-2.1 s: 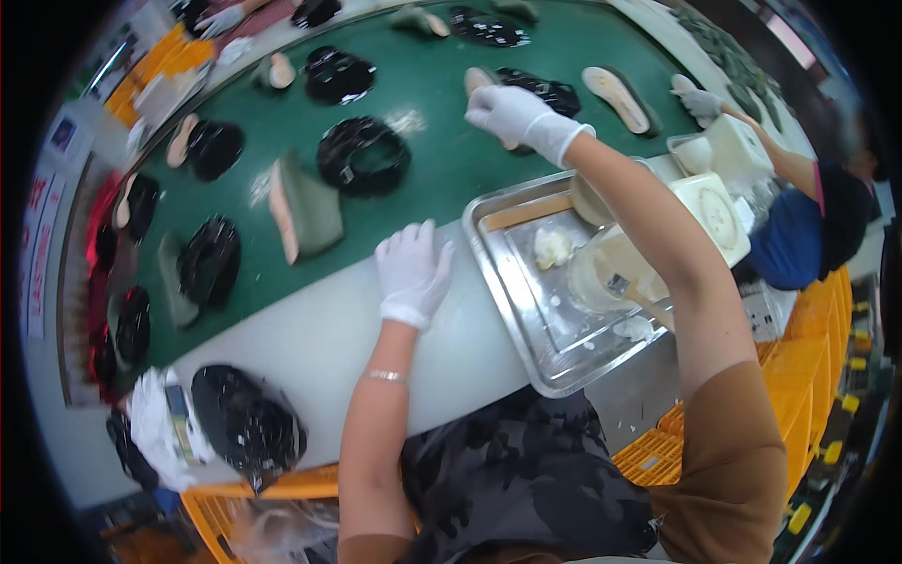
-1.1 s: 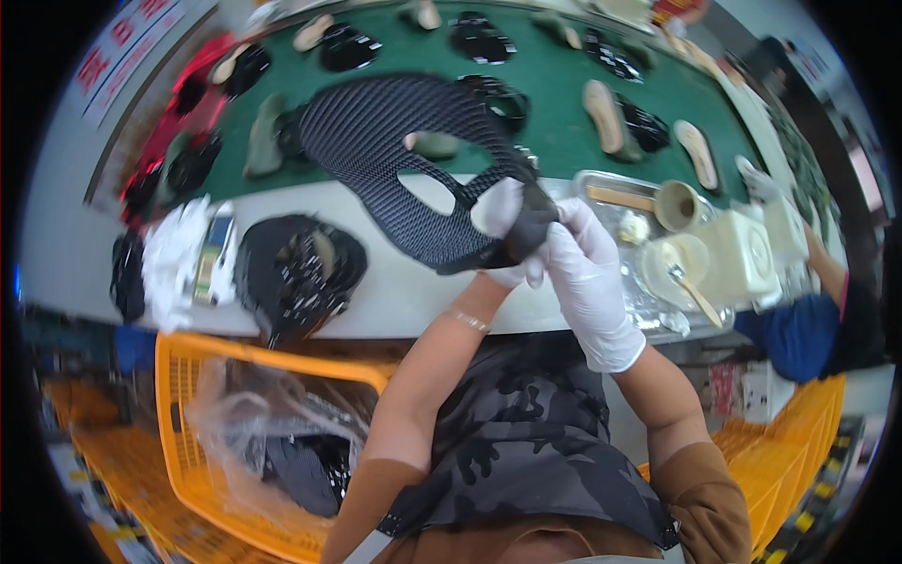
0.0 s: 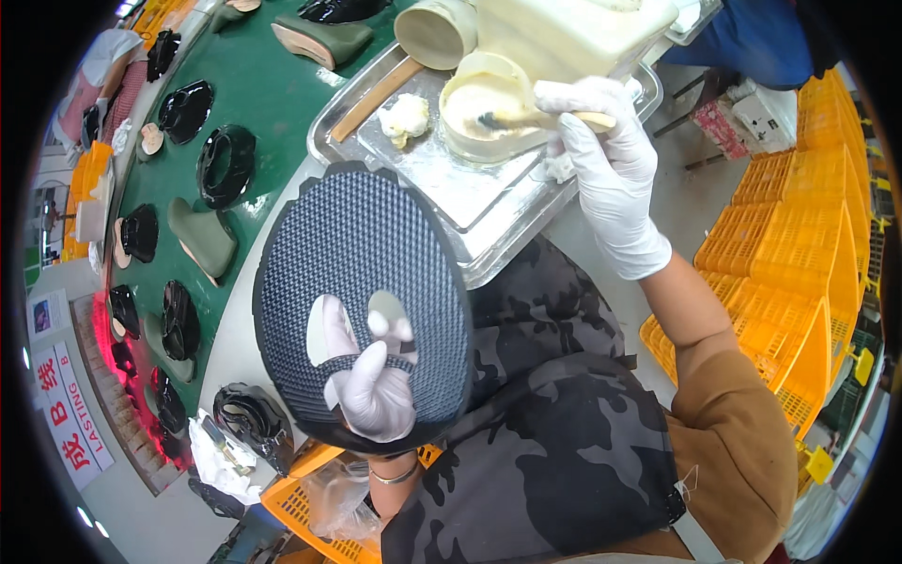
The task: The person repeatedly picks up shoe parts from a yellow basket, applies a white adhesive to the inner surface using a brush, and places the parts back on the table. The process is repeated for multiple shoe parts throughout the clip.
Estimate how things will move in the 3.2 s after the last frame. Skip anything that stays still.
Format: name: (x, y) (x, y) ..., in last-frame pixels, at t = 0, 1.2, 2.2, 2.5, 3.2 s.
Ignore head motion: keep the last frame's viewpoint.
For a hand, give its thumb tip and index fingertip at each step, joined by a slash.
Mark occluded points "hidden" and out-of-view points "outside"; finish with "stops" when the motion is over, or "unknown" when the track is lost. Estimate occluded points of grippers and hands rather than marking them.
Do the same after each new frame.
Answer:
glossy black shoe upper: (364, 303) (433, 390) (426, 330) (389, 318) (391, 325)
wooden-handled glue brush: (543, 121) (560, 290) (507, 109) (552, 136) (535, 97)
left hand: (377, 350)/(334, 296) (428, 279)/(447, 303) (417, 300)/(436, 261) (379, 306)/(370, 264) (407, 331)/(389, 302)
right hand: (561, 119)/(553, 93) (461, 210)/(422, 166) (513, 81)/(498, 70) (596, 107)/(563, 99) (583, 53)/(551, 50)

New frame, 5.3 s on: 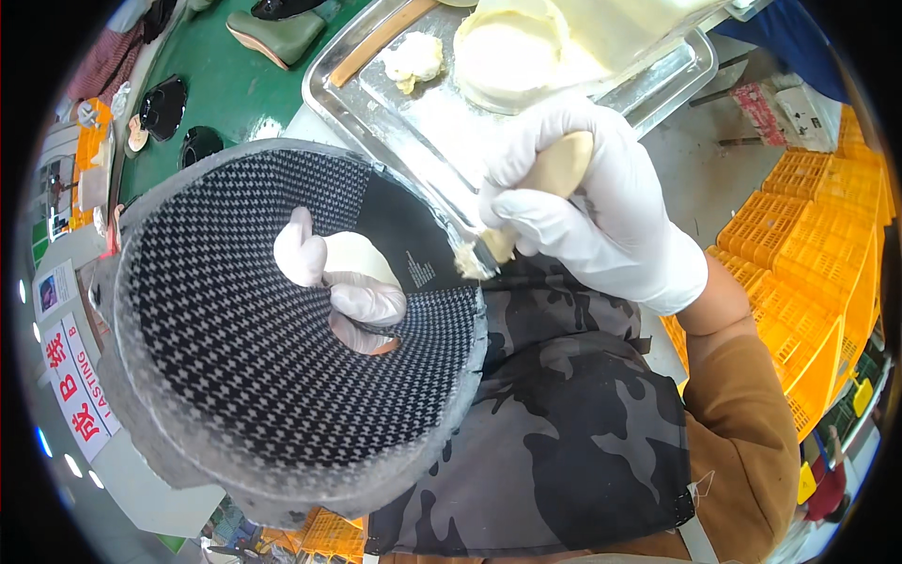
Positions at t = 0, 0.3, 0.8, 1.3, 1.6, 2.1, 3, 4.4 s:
glossy black shoe upper: (296, 324) (291, 346) (284, 331) (288, 298) (305, 239) (314, 221) outside hidden
wooden-handled glue brush: (524, 204) (558, 246) (508, 165) (503, 76) (579, 63) (559, 80) stops
left hand: (342, 302)/(310, 326) (335, 313)/(308, 336) (356, 306)/(310, 332) (330, 315)/(256, 326) (311, 275)/(250, 263) (328, 263)/(266, 246) (308, 164)/(260, 136) (322, 145)/(286, 128)
right hand: (495, 204)/(502, 155) (621, 154)/(586, 131) (498, 161)/(514, 119) (560, 66)/(559, 32) (646, 92)/(635, 65) (700, 123)/(706, 100) unknown

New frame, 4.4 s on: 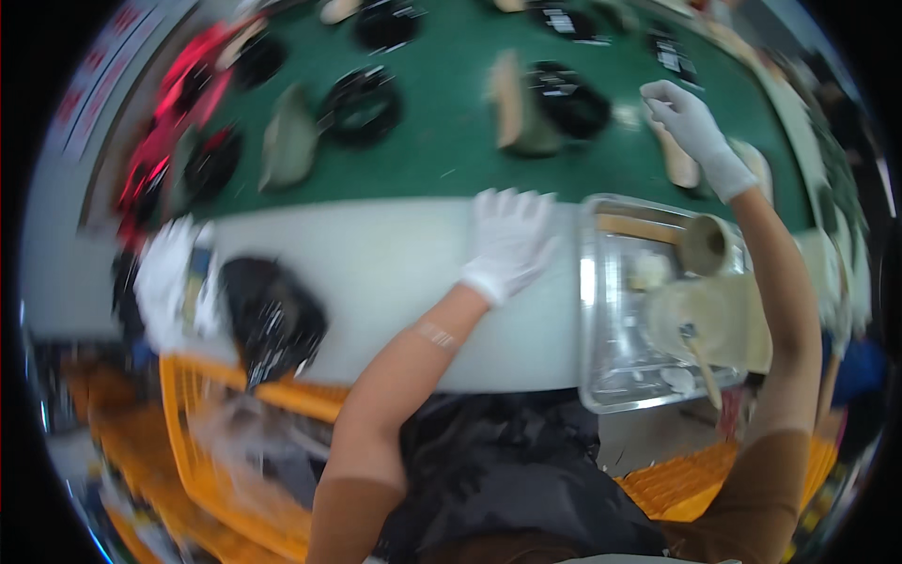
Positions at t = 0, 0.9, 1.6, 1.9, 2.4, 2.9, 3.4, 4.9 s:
glossy black shoe upper: (272, 317) (263, 322) (534, 251) (531, 277) (500, 322) (516, 356) (548, 396) (501, 358)
wooden-handled glue brush: (700, 364) (700, 364) (700, 364) (700, 364) (719, 364) (724, 353) (737, 366) (702, 387)
left hand: (553, 239)/(546, 197) (558, 230)/(546, 197) (554, 318)/(554, 252) (546, 323)/(541, 264) (518, 365)/(528, 330) (536, 384)/(562, 352) (588, 407)/(586, 390) (541, 380)/(544, 359)
right hand: (653, 101)/(646, 93) (338, 339)/(328, 336) (592, 370)/(585, 369) (654, 397)/(650, 376) (727, 371)/(736, 356) (737, 355)/(736, 340) (770, 366)/(775, 348) (722, 385)/(724, 368)

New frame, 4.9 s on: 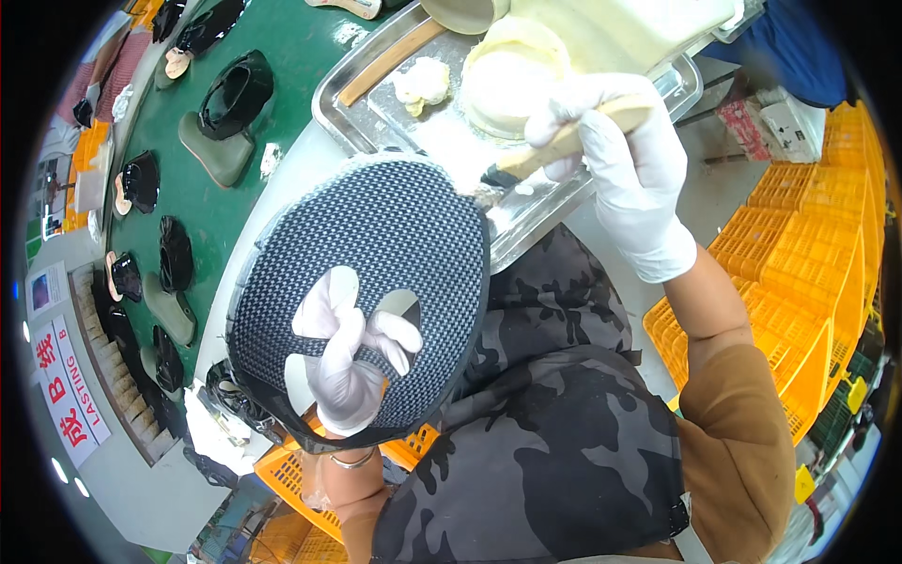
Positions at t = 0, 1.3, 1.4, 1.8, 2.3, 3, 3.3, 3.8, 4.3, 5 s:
glossy black shoe upper: (359, 299) (326, 264) (320, 263) (300, 262) (319, 242) (217, 228) (319, 326) (312, 355) (301, 364) (288, 352)
wooden-handled glue brush: (557, 148) (531, 119) (514, 139) (493, 164) (547, 213) (482, 191) (404, 170) (426, 181) (485, 220) (494, 216)
left hand: (353, 309)/(361, 280) (320, 302)/(281, 266) (309, 300)/(273, 266) (301, 296)/(258, 264) (297, 261)/(266, 223) (228, 273)/(240, 200) (315, 332)/(274, 253) (320, 322)/(274, 273) (318, 371)/(253, 312) (313, 360)/(253, 298)
right hand: (585, 119)/(565, 93) (600, 78)/(589, 41) (567, 78)/(566, 44) (533, 113)/(534, 63) (572, 168)/(571, 104) (424, 253)/(371, 237) (441, 102)/(368, 14) (384, 208)/(382, 136) (458, 266)/(463, 190) (477, 218)/(490, 170)

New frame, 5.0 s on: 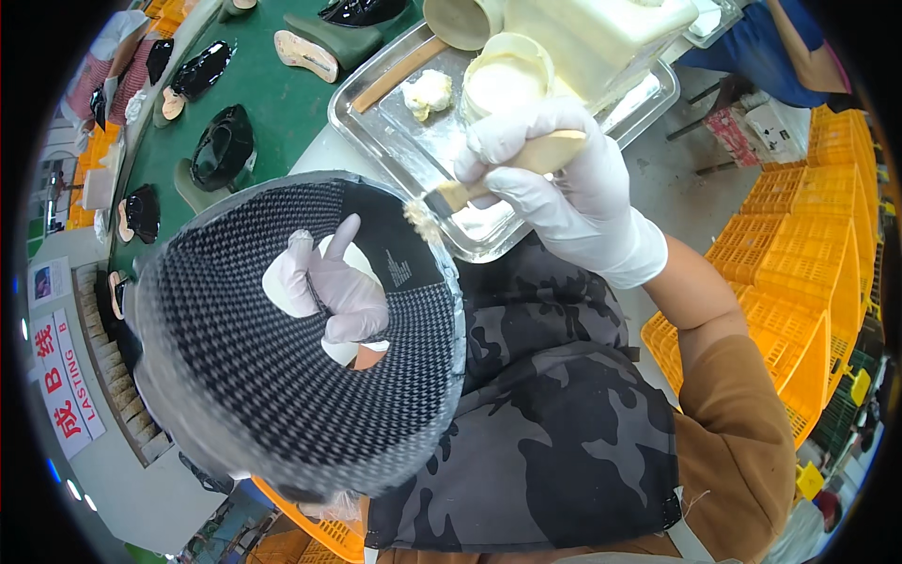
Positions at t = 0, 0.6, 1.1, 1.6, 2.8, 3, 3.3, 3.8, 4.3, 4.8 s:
glossy black shoe upper: (299, 331) (299, 259) (337, 234) (324, 236) outside outside outside outside hidden hidden
wooden-handled glue brush: (493, 178) (467, 109) (546, 105) (546, 115) (546, 115) (546, 115) (546, 115) (546, 115) (549, 106) (560, 119)
left hand: (326, 327)/(275, 263) (289, 300)/(334, 225) (324, 265)/(375, 214) (334, 255)/(393, 213) (347, 178)/(324, 153) (348, 185)/(324, 158) (350, 186)/(324, 160) (347, 177)/(325, 152) (345, 169)/(324, 146) (344, 167)/(324, 145)
right hand: (480, 176)/(489, 138) (484, 98)/(496, 58) (583, 105)/(578, 88) (535, 238)/(516, 235) outside outside outside (681, 17)/outside (577, 129)/(572, 96) (584, 128)/(579, 110)

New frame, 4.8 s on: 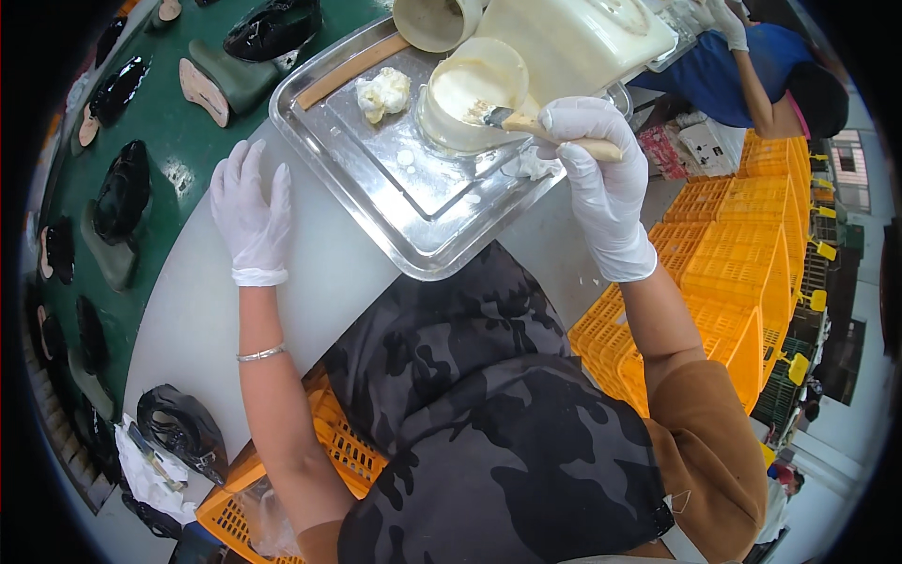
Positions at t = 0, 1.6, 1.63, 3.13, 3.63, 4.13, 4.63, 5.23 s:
wooden-handled glue brush: (543, 130) (472, 175) (467, 179) (482, 182) (482, 180) (483, 166) (480, 183) (484, 181)
left hand: (279, 169)/(260, 142) (473, 212)/(479, 193) (473, 216)/(477, 195) (491, 217)/(486, 206) (494, 226)/(489, 203) (499, 226)/(491, 212) (483, 218)/(485, 202) (487, 217)/(487, 199)
right hand: (566, 142)/(561, 122) (492, 255)/(500, 183) (498, 255)/(505, 182) (523, 214)/(525, 209) (504, 168)/(504, 149) (484, 217)/(483, 213) (564, 162)/(566, 156) (550, 151)/(563, 144)

